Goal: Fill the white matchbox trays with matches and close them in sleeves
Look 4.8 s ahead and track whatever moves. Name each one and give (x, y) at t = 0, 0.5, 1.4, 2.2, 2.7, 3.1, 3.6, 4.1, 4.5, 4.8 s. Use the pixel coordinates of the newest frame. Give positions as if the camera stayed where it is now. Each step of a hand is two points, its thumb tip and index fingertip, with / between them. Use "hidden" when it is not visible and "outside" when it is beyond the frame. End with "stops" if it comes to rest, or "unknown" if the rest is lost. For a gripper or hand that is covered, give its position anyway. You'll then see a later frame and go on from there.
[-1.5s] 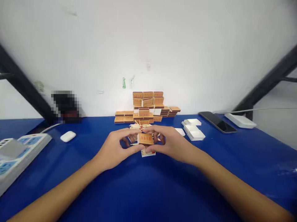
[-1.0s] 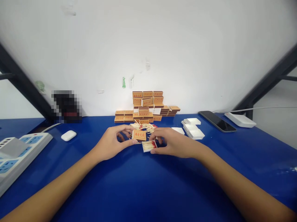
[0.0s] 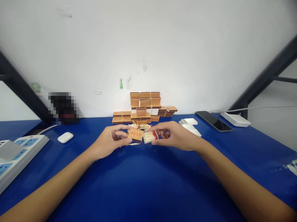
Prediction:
orange matchbox sleeve: (135, 134) (134, 134) (134, 129) (135, 128) (136, 129) (137, 129) (116, 116) (124, 113) stops
white tray full of matches: (150, 137) (146, 135) (145, 128) hidden hidden hidden hidden hidden hidden hidden
left hand: (133, 140)/(132, 129) (133, 136)/(134, 129) (131, 130)/(136, 128) (133, 130)/(136, 124) (133, 131)/(138, 125) (134, 132)/(137, 124) (115, 117)/(113, 112) (126, 119)/(123, 115) (126, 119)/(123, 114) (122, 127)/(121, 131)
right hand: (152, 143)/(147, 132) (147, 140)/(144, 134) (144, 132)/(141, 125) (139, 136)/(140, 118) (138, 138)/(142, 117) (139, 138)/(146, 116) (148, 128)/(148, 113) (153, 123)/(149, 125) (160, 118)/(158, 121) (180, 112)/(179, 114)

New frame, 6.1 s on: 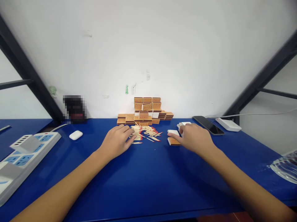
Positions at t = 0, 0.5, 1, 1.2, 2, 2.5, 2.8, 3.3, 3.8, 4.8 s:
white matchbox tray: (173, 133) (166, 131) (151, 152) stops
few red-tipped matches: (154, 139) (154, 139) (154, 139) (151, 138) (152, 139) (154, 141) (152, 148) (149, 152) stops
left hand: (135, 136)/(133, 134) (135, 137)/(133, 134) (147, 161)/(145, 145) (147, 160)/(146, 147) (148, 157)/(147, 149) (147, 157)/(147, 149) (147, 157)/(146, 150) (147, 156)/(143, 152) (146, 157)/(141, 153) (146, 157)/(143, 151)
right hand: (171, 132)/(181, 135) (164, 136)/(165, 133) (152, 140)/(157, 137) (151, 141)/(154, 138) (153, 140)/(157, 141) (155, 140)/(159, 144) (153, 147)/(157, 150) (148, 151)/(151, 153) (150, 153)/(146, 157) (157, 141)/(153, 143)

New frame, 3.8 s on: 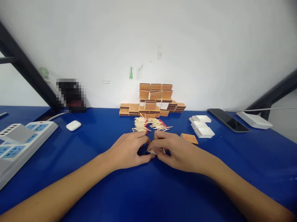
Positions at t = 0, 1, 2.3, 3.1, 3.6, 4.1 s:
right hand: (157, 152)/(151, 156) (166, 138)/(161, 139) (165, 138)/(161, 141) (155, 152)/(158, 154) (162, 131)/(160, 127) (161, 128)/(162, 128)

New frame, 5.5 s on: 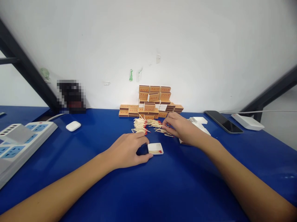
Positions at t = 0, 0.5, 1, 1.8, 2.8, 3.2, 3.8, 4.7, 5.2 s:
small bunch of red-tipped matches: (161, 129) (154, 145) (154, 147) (153, 146) (153, 146) (153, 147) (154, 147) stops
right hand: (163, 126)/(164, 129) (155, 143)/(157, 146) (161, 144)/(167, 145) (157, 140)/(159, 145) (159, 140)/(161, 144) (156, 142)/(157, 145) (156, 144)/(154, 148) (153, 147)/(153, 151) (156, 144)/(155, 148)

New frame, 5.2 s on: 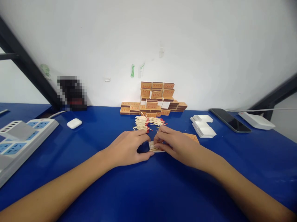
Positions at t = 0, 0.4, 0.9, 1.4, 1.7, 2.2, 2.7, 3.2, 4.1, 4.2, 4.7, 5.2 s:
pinch of red-tipped matches: hidden hidden hidden hidden hidden hidden hidden (164, 130) (164, 133) (165, 133) (166, 135) (163, 136)
right hand: (158, 143)/(157, 147) (155, 147)/(156, 151) (161, 142)/(160, 145) (161, 145)/(160, 148) (161, 142)/(159, 147) (160, 134)/(163, 136) (161, 136)/(162, 140) (171, 129)/(174, 130) (167, 133)/(169, 134) (167, 134)/(170, 136) (169, 134)/(171, 136) (167, 137)/(169, 139)

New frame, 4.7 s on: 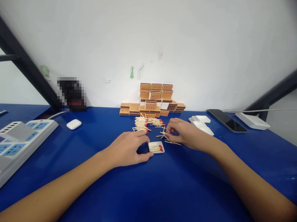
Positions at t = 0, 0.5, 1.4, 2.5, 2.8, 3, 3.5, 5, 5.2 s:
pinch of red-tipped matches: (165, 136) (162, 136) (156, 146) (157, 147) (156, 148) stops
right hand: (168, 135)/(170, 136) (166, 137)/(168, 140) (160, 147)/(161, 150) (164, 142)/(162, 144) (163, 144)/(160, 147) (163, 145)/(161, 148) (168, 139)/(173, 139) (175, 137)/(177, 140) (176, 134)/(178, 136)

